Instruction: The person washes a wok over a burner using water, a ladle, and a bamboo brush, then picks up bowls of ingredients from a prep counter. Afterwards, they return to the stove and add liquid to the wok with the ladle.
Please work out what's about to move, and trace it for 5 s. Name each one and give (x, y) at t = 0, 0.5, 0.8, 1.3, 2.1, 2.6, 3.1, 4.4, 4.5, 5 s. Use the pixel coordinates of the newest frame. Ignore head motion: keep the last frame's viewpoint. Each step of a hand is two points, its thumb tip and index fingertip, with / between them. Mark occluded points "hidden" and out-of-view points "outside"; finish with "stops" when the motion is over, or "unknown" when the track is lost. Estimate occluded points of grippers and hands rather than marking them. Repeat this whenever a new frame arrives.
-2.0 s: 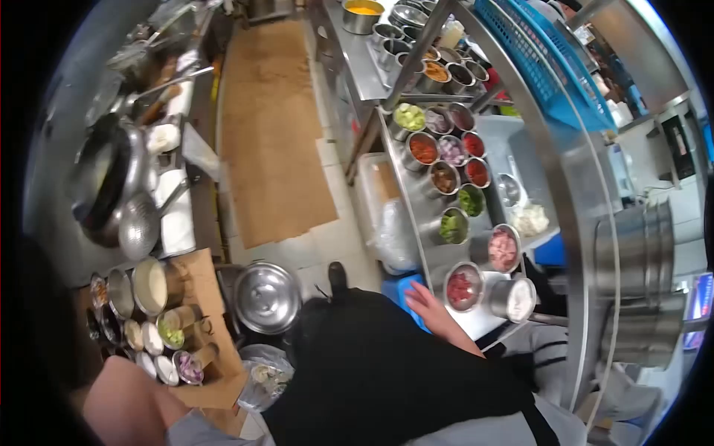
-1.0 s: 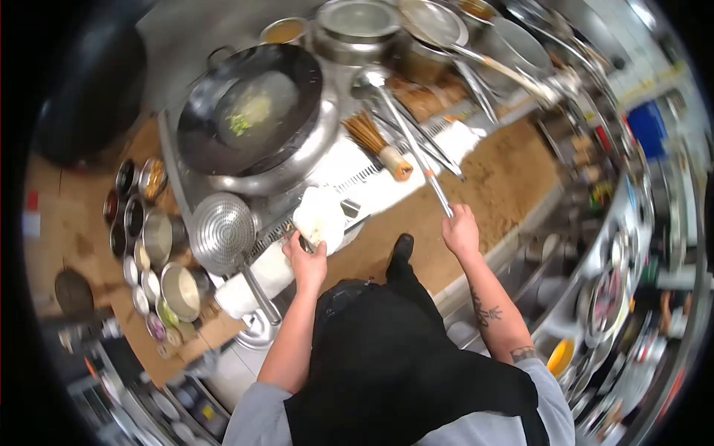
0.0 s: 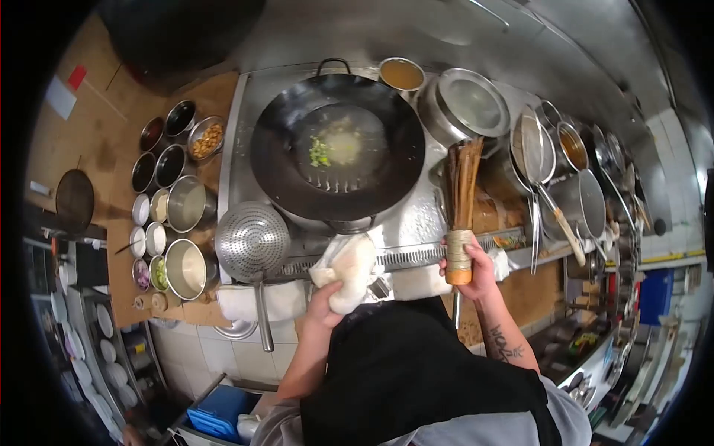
bamboo wok brush: (462, 210) (443, 228) (425, 233) (427, 242) (427, 242) (430, 241) (452, 239) (450, 233) (452, 232) (438, 257)
bunched white cloth: (348, 271) (345, 247) (348, 284) (346, 288) (346, 288) (349, 285) (346, 279) (346, 237) (337, 253) (386, 266)
left hand: (334, 280)/(348, 266) (337, 233)/(342, 230) (354, 293)/(331, 275) (347, 346)/(332, 338) (314, 422)/(327, 424) (354, 300)/(336, 287) (339, 294)/(344, 277) (336, 224)/(349, 223) (326, 247)/(337, 240) (383, 284)/(383, 270)
right hand: (468, 247)/(455, 234) (445, 263)/(450, 241) (431, 265)/(438, 245) (474, 379)/(475, 381) (413, 372)/(407, 368) (442, 270)/(446, 256) (444, 273)/(447, 253) (447, 285)/(461, 250) (447, 282)/(463, 252) (398, 288)/(396, 266)

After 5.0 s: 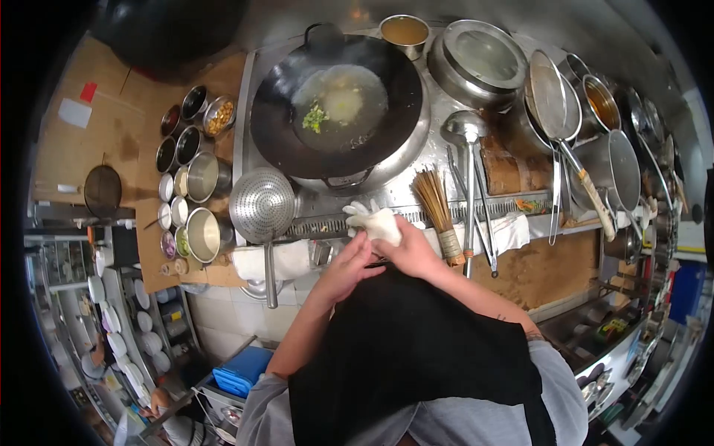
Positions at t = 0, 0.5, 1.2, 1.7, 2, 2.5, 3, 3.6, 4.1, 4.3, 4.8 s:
black two-handled wok: (337, 107) (337, 107) (337, 107) (333, 110) (322, 127) (321, 114) (314, 114) (346, 109) (332, 106) (332, 106) (326, 106)
long steel ladle: (471, 190) (471, 190) (471, 190) (471, 190) (471, 190) (471, 190) (471, 190) (471, 190) (487, 137) (497, 90) (488, 70)
bamboo wok brush: (440, 217) (440, 217) (437, 208) (454, 193) (346, 173) (325, 169) (323, 187) (439, 194) stops
bunched white cloth: (375, 224) (360, 232) (334, 224) (334, 202) (306, 230) (276, 230) (266, 231) (314, 199) (311, 221) (309, 228) (330, 189)
left hand: (362, 242)/(370, 228) (355, 231)/(334, 215) (326, 218)/(336, 210) (331, 188)/(331, 186) (309, 217)/(308, 213) (286, 219)/(284, 204) (276, 225)/(272, 204) (314, 194)/(316, 181) (299, 209)/(312, 205) (297, 220)/(305, 213) (329, 179)/(334, 179)
right hand: (375, 246)/(379, 223) (356, 250)/(359, 236) (430, 238)/(439, 217) (438, 244)/(458, 212) (383, 225)/(371, 182) (343, 196)/(344, 176) (364, 201)/(359, 182) (460, 252)/(469, 241) (476, 187)/(488, 174) (480, 116)/(486, 118) (503, 78)/(484, 74)

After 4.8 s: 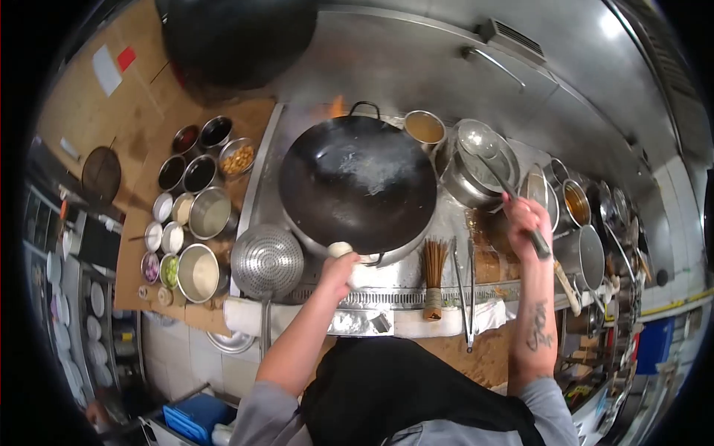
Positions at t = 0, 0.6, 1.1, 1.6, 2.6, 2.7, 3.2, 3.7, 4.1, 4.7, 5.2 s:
black two-handled wok: (357, 185) (363, 187) (363, 187) (366, 185) (349, 191) (348, 189) (351, 187) (357, 184) (364, 177) (355, 213) (394, 184)
long steel ladle: (502, 184) (514, 183) (525, 207) (455, 266) (455, 278) stops
bamboo wok brush: (433, 279) (433, 279) (433, 279) (433, 279) (369, 195) (398, 204) (365, 183) (353, 184) (463, 125) (373, 255) (374, 238)
bunched white cloth: (348, 263) (328, 322) (330, 314) (362, 270) (363, 265) (359, 266) (362, 271) (355, 271) (358, 267) (322, 308) (335, 289)
left hand: (357, 255)/(358, 256) (321, 313)/(327, 309) (331, 315)/(330, 297) (362, 256)/(362, 255) (363, 255)/(355, 250) (362, 257)/(355, 253) (364, 263)/(361, 259) (358, 258)/(357, 257) (362, 254)/(361, 255) (329, 298)/(323, 289) (344, 287)/(340, 254)
right hand: (523, 199)/(510, 194) (505, 224)/(506, 217) (495, 268)/(510, 248) (443, 325)/(454, 310) (381, 201)/(380, 194) (396, 198)/(397, 195) (371, 195)/(374, 185) (358, 192)/(359, 187) (461, 161)/(467, 151) (408, 294)/(399, 267) (402, 267)/(387, 253)

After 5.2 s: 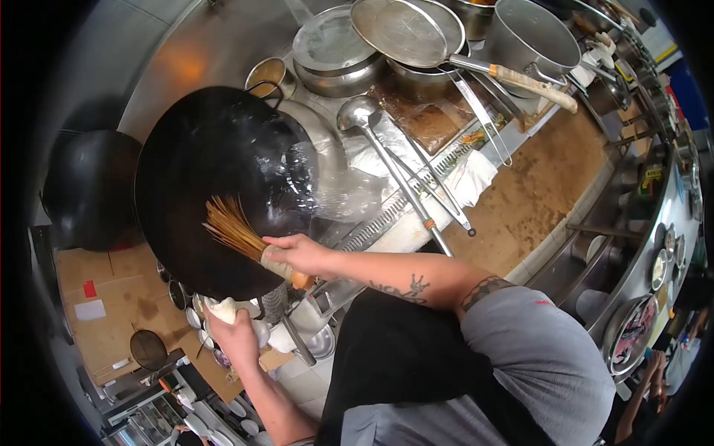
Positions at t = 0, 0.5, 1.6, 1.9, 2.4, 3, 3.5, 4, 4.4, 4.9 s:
black two-handled wok: (226, 192) (246, 221) (251, 188) stops
long steel ladle: (395, 173) (395, 173) (395, 173) (395, 173) (395, 173) (395, 173) (395, 173) (400, 171) (370, 69) (318, 66)
bamboo wok brush: (254, 241) (204, 41) (234, 103) (264, 236) (240, 223) (239, 151) (308, 108) (374, 214) stops
bunched white cloth: (234, 319) (275, 304) (278, 262) (280, 262) (284, 259) (284, 260) (286, 268) (308, 296) (331, 293) (328, 297)
left hand: (238, 313)/(219, 294) (265, 298)/(262, 293) (269, 257)/(272, 254) (273, 258)/(273, 252) (274, 254)/(276, 251) (273, 254)/(274, 249) (269, 263)/(274, 256) (300, 300)/(300, 285) (334, 300)/(313, 285) (328, 308)/(302, 297)
right hand: (269, 257)/(266, 246) (216, 63)/(225, 44) (242, 140)/(247, 124) (258, 226)/(263, 214) (239, 222)/(239, 208) (248, 170)/(257, 160) (320, 152)/(323, 116) (416, 221)/(418, 203) (356, 101)/(364, 90) (293, 77)/(289, 82)

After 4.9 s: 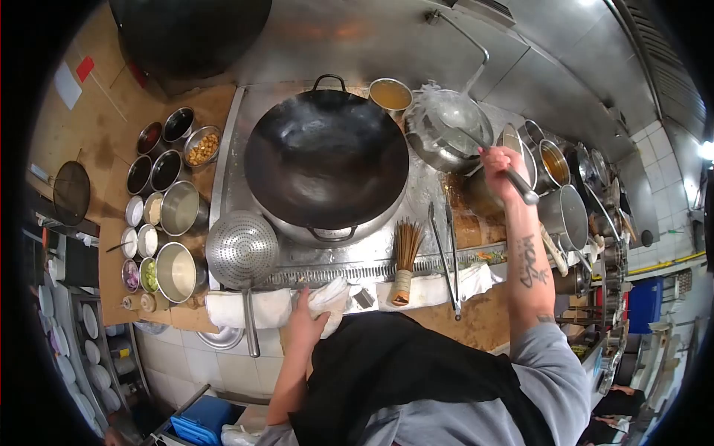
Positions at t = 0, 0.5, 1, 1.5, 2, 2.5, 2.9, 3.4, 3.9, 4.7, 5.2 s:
long steel ladle: (480, 145) (441, 196) (471, 157) (483, 162) (348, 234) (255, 155) (257, 154) (262, 152) (259, 163) (361, 203) (287, 192)
bamboo wok brush: (405, 262) (405, 262) (405, 262) (405, 262) (405, 252) (437, 181) (340, 174) (354, 161) (359, 183) (339, 165) (346, 157)
left hand: (326, 313)/(305, 287) (307, 312)/(293, 297) (325, 337)/(315, 323) (329, 312)/(326, 294) (368, 287)/(350, 255) (238, 119)/(247, 142) (235, 108)/(244, 124) (237, 109)/(242, 125) (253, 127)/(248, 149) (377, 203)/(376, 210) (250, 230)/(247, 218)
right hand: (493, 148)/(488, 148) (470, 231)/(454, 217) (469, 161)/(467, 163) (498, 165)/(489, 164) (379, 264)/(362, 276) (414, 223)/(430, 193) (352, 175)/(350, 167) (356, 184)/(354, 174) (373, 181)/(372, 171) (356, 178)/(361, 175) (389, 169)/(385, 153)

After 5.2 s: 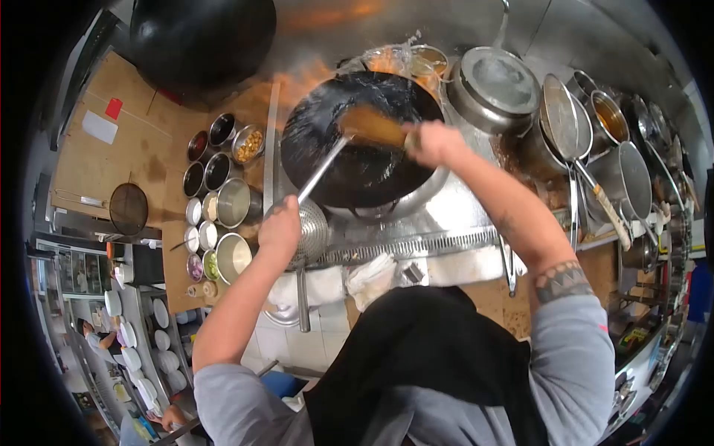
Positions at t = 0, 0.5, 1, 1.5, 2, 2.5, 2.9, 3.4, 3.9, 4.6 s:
long steel ladle: (318, 176) (316, 169) (316, 191) (296, 173) (459, 188) (487, 203) stops
bamboo wok brush: (388, 132) (401, 85) (417, 126) (473, 128) (532, 258) (531, 295) (416, 160) (367, 169) (427, 145) (470, 231)
bunched white cloth: (371, 280) (371, 280) (371, 280) (371, 280) (371, 280) (371, 280) (374, 279) (389, 280) (377, 282) (371, 221)
left hand: (288, 215)/(285, 204) (299, 222)/(291, 218) (274, 231)/(270, 229) (278, 213)/(276, 215) (431, 227)/(427, 233) (496, 224)/(492, 229) (369, 273)/(355, 260) (381, 299)/(368, 279) (359, 295)/(373, 270) (368, 206)/(375, 206)
right hand: (417, 139)/(413, 123) (426, 105)/(429, 87) (463, 160)/(463, 131) (491, 176)/(493, 147) (534, 282)/(538, 269) (525, 321)/(537, 306) (444, 176)/(437, 162) (373, 167)/(373, 156) (430, 141)/(434, 131) (481, 271)/(491, 251)

